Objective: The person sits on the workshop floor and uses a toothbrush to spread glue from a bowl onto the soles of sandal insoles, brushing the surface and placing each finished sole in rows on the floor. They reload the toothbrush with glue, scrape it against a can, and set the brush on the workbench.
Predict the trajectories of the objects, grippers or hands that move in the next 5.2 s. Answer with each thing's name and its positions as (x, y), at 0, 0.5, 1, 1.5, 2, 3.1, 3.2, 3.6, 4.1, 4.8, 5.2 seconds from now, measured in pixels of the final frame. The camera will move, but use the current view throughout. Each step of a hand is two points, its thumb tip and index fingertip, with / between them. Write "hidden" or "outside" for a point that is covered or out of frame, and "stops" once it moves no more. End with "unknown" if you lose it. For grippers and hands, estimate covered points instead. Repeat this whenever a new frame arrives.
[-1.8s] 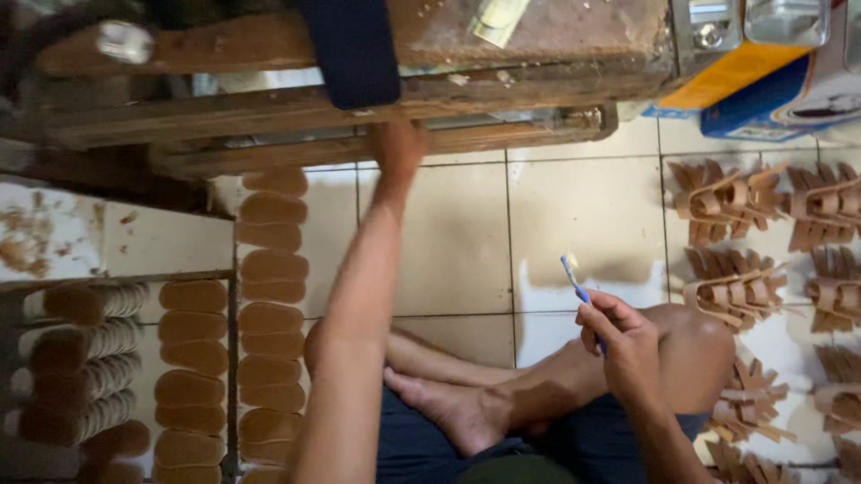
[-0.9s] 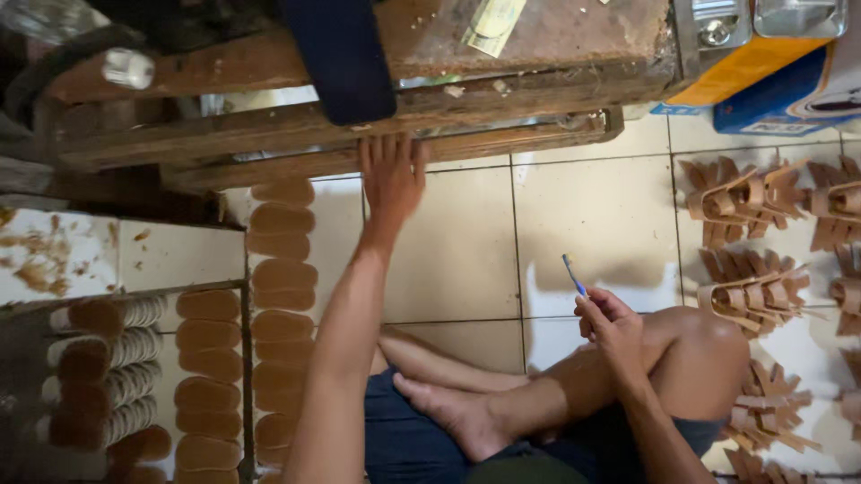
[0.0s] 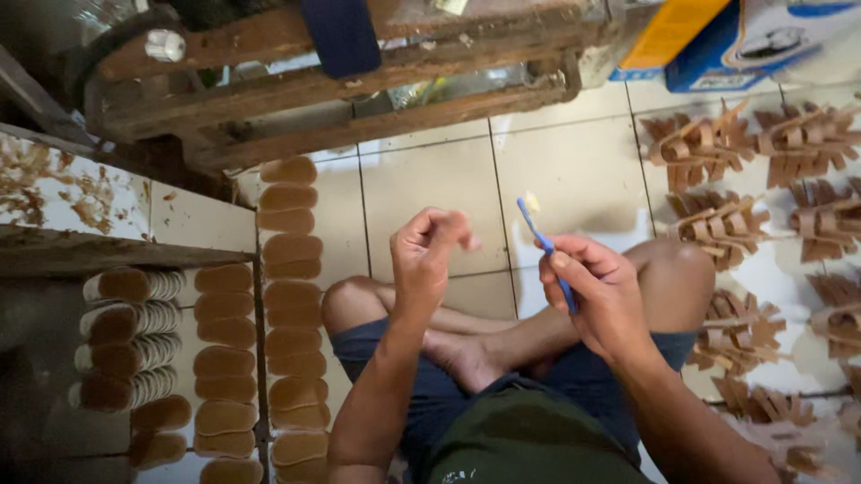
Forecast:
blue and yellow toothbrush: (549, 247) (535, 246) (535, 246) (531, 244) (528, 247) (537, 267) (536, 269) (545, 270) (543, 270) (594, 252) (618, 261)
left hand: (461, 224)/(465, 231) (516, 227)/(521, 222) (511, 231)/(517, 226) (516, 220)/(518, 221) (508, 228)/(513, 224) (516, 214)/(519, 250) (499, 204)/(514, 251) (528, 251)/(512, 215) (519, 234)/(513, 223) (461, 204)/(451, 216) (430, 109)/(427, 108)
right hand: (557, 257)/(543, 246) (542, 261)/(536, 244) (540, 260)/(534, 243) (533, 260)/(533, 240) (539, 259)/(525, 248) (554, 277)/(531, 275) (555, 278)/(530, 281) (566, 274)/(542, 291) (563, 275)/(533, 282) (607, 260)/(589, 255) (627, 269)/(612, 263)

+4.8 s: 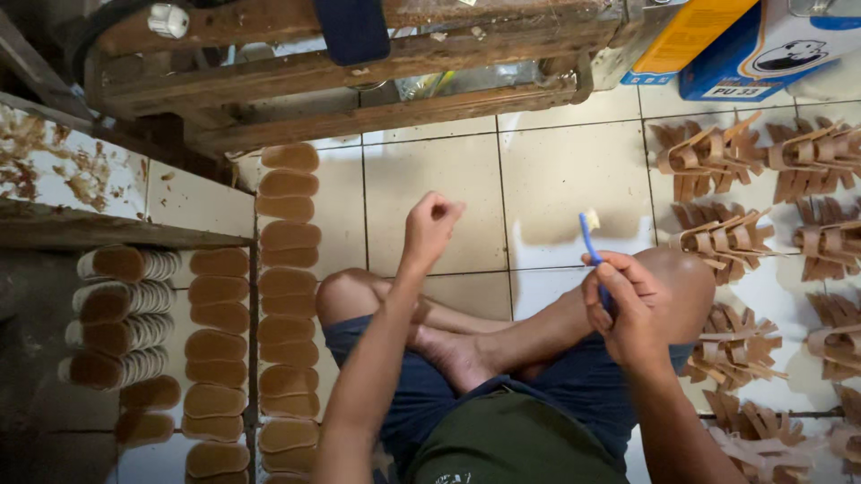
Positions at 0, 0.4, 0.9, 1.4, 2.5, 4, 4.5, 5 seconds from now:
blue and yellow toothbrush: (595, 258) (618, 268) (549, 254) (542, 276) (560, 253) (676, 248) (685, 241) (638, 244)
yellow metal can with white cap: (683, 35) (683, 35) (683, 35) (683, 35) (683, 35) (693, 60) (619, 128) (440, 200)
left hand: (463, 201)/(453, 212) (438, 102)/(435, 101) (505, 233)/(516, 228) (499, 253)/(505, 240) (470, 228)/(473, 254) (650, 91)/(697, 67) (545, 165)/(590, 149) (390, 218)/(396, 174)
right hand: (608, 267)/(589, 261) (627, 277)/(612, 270) (554, 268)/(552, 253) (541, 291)/(543, 272) (567, 266)/(552, 250) (659, 250)/(657, 243) (671, 245)/(665, 238) (633, 244)/(613, 254)

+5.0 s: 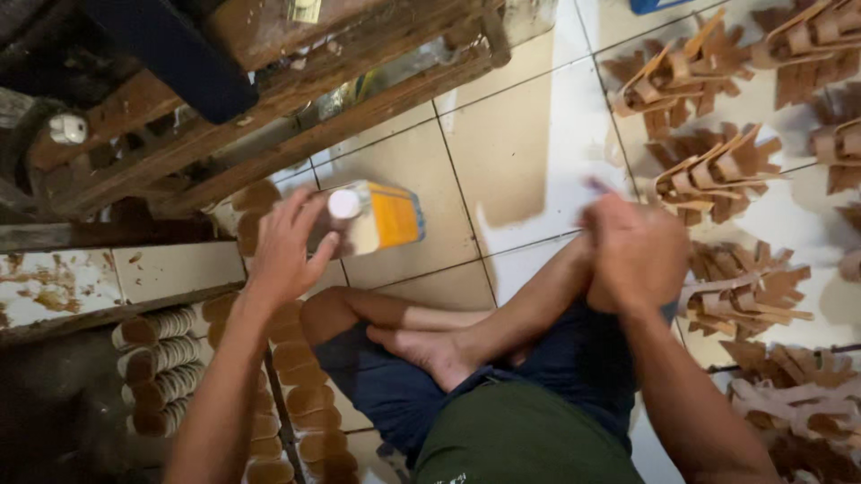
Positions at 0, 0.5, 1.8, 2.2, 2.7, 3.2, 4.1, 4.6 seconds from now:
blue and yellow toothbrush: (608, 202) (413, 218) (382, 230) (394, 237) (381, 216) (363, 188) (382, 205) (399, 182)
yellow metal can with white cap: (369, 221) (351, 225) (333, 221) (327, 222) (325, 218) (321, 213) (324, 202) (321, 202)
left hand: (337, 244)/(330, 199) (370, 261)/(322, 196) (370, 248)/(287, 208) (379, 244)/(289, 209) (380, 240)/(296, 208) (379, 230)/(298, 205) stops
right hand: (600, 204)/(585, 218) (414, 230)/(408, 223) (396, 235)/(356, 214) (416, 247)/(379, 231) (408, 235)/(369, 204) (386, 209)/(347, 187) (401, 211)/(368, 188) (420, 194)/(382, 170)

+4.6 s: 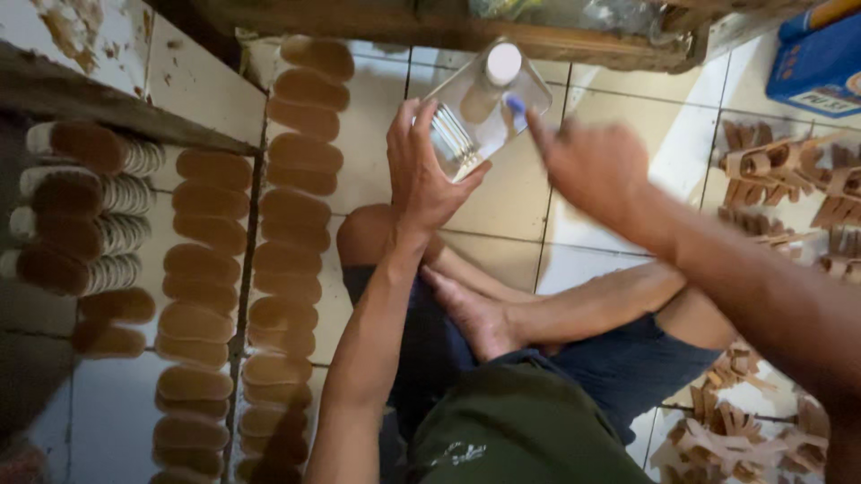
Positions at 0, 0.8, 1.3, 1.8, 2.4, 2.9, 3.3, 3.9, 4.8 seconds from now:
blue and yellow toothbrush: (541, 132) (556, 182) (558, 223) (540, 188) (548, 189) (548, 183) (578, 220) (569, 210) (573, 193)
yellow metal can with white cap: (484, 110) (483, 118) (498, 131) (510, 133) (517, 137) (522, 137) (544, 150) (542, 144) (542, 141)
left hand: (484, 166)/(431, 99) (474, 190)/(433, 104) (483, 204)/(471, 138) (501, 209)/(495, 155) (516, 207)/(501, 156) (529, 208)/(508, 161) (543, 221)/(529, 173) (539, 215)/(525, 165) (545, 212)/(530, 163)
right hand: (557, 155)/(529, 110) (574, 182)/(547, 172) (568, 242)/(554, 208) (544, 221)/(525, 175) (555, 215)/(542, 181) (554, 210)/(538, 167) (585, 242)/(571, 205) (572, 223)/(564, 179) (577, 220)/(573, 182)

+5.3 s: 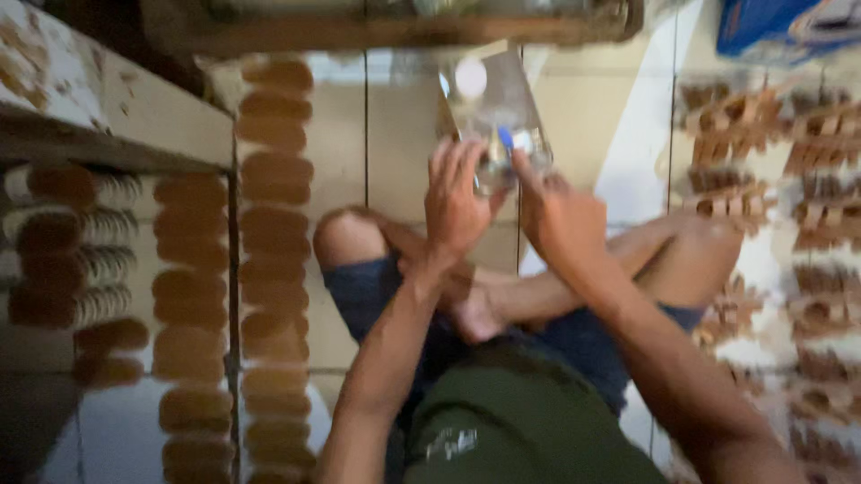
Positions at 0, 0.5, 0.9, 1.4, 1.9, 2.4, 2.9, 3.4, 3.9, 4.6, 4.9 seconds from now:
blue and yellow toothbrush: (522, 163) (518, 159) (520, 159) (550, 182) (565, 161) (490, 185) (560, 222) (513, 199) (586, 232) (584, 264) (572, 264)
yellow metal can with white cap: (492, 118) (490, 111) (494, 117) (490, 110) (490, 109) (485, 106) (473, 113) (439, 120) stops
left hand: (505, 183)/(480, 138) (507, 173)/(480, 133) (508, 184)/(483, 139) (505, 181)/(480, 132) (504, 177)/(479, 130) (495, 179)/(469, 128) (478, 183)/(453, 132) (457, 168)/(419, 117) (439, 189)/(383, 137) (575, 224)/(586, 218) (577, 250)/(582, 221)
right hand: (528, 193)/(516, 152) (526, 188)/(509, 146) (531, 188)/(517, 148) (567, 182)/(539, 168) (568, 179)/(558, 147) (502, 196)/(488, 169) (581, 218)/(546, 209) (518, 207)/(509, 188) (599, 225)/(578, 251) (603, 269)/(580, 275) (586, 270)/(574, 274)

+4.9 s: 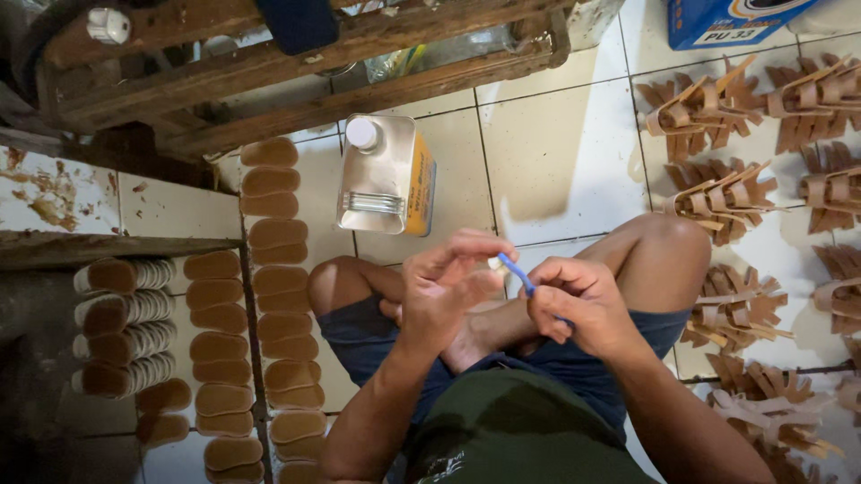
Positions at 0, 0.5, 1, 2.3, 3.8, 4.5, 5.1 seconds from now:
blue and yellow toothbrush: (529, 285) (515, 248) (439, 153) (428, 160) (485, 188) (519, 265) (517, 268)
left hand: (501, 275)/(503, 248) (409, 226)/(394, 195) (384, 195)/(361, 179) (373, 187)/(356, 185) (371, 174)/(348, 165) (483, 228)/(488, 218) (468, 238)/(483, 224)
right hand: (542, 289)/(534, 294) (524, 258)/(514, 250) (441, 156)/(434, 137) (421, 166)/(415, 139) (499, 195)/(474, 182) (534, 268)/(507, 262) (534, 272)/(509, 270)

